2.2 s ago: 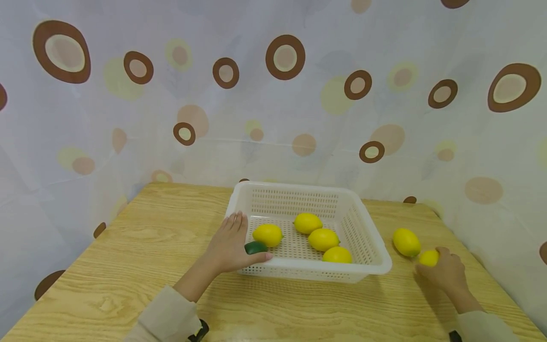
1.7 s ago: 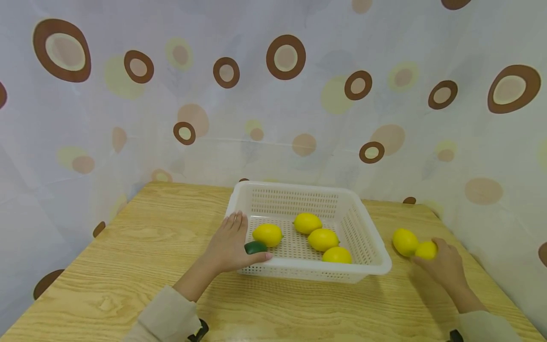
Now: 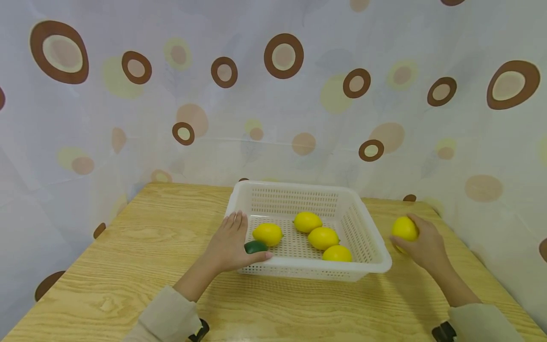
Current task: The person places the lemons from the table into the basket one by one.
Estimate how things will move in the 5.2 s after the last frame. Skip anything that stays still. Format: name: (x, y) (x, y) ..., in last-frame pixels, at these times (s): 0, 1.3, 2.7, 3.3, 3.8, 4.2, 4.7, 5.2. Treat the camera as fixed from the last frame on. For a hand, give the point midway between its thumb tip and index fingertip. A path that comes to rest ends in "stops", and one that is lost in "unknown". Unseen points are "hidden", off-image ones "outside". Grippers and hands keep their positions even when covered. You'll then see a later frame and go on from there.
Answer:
yellow lemon: (405, 229) (381, 221) (333, 230) (322, 239) (318, 244) (312, 249) (298, 255) (298, 255)
right hand: (401, 224) (376, 214) (331, 225) (322, 236) (317, 241) (312, 245) (313, 241) (328, 226)

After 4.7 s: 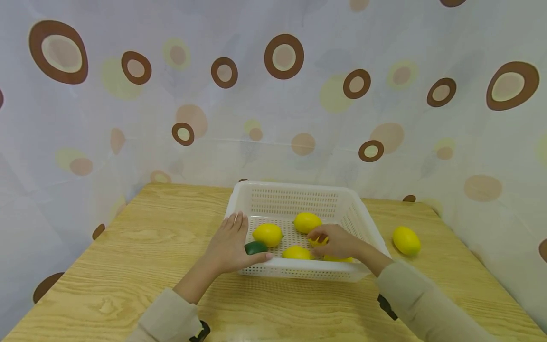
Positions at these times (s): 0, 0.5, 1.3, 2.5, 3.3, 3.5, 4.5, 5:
right hand: (314, 242) (328, 227) (342, 223) (369, 218) (386, 220) (389, 220) (398, 225) (400, 226)

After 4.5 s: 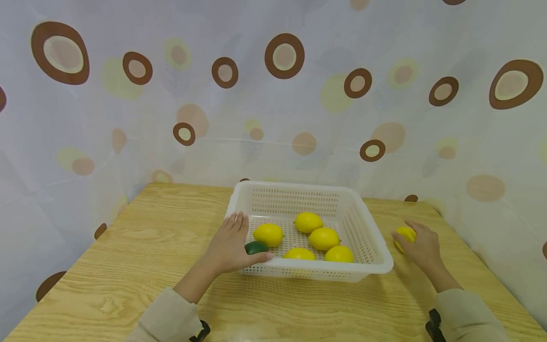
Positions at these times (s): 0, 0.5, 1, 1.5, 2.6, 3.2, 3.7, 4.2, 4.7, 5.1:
yellow lemon: (406, 238) (406, 238) (406, 238) (406, 241) (404, 238) (403, 238) (405, 237) (407, 232) (407, 225) (406, 222)

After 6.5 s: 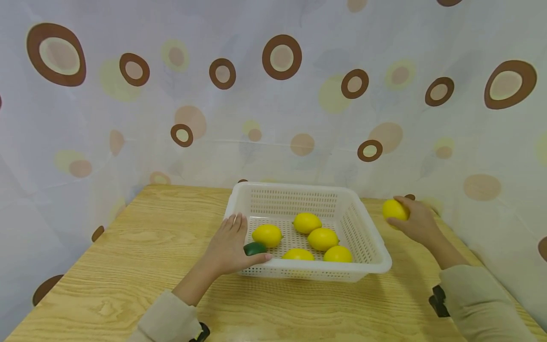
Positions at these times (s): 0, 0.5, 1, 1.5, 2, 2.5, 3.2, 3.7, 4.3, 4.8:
yellow lemon: (395, 211) (392, 209) (387, 208) (378, 206) (370, 205) (356, 212) (344, 227) (341, 230) (333, 230) (333, 230)
right hand: (392, 206) (389, 205) (385, 204) (376, 203) (368, 202) (354, 208) (343, 225) (341, 229) (343, 224) (354, 224)

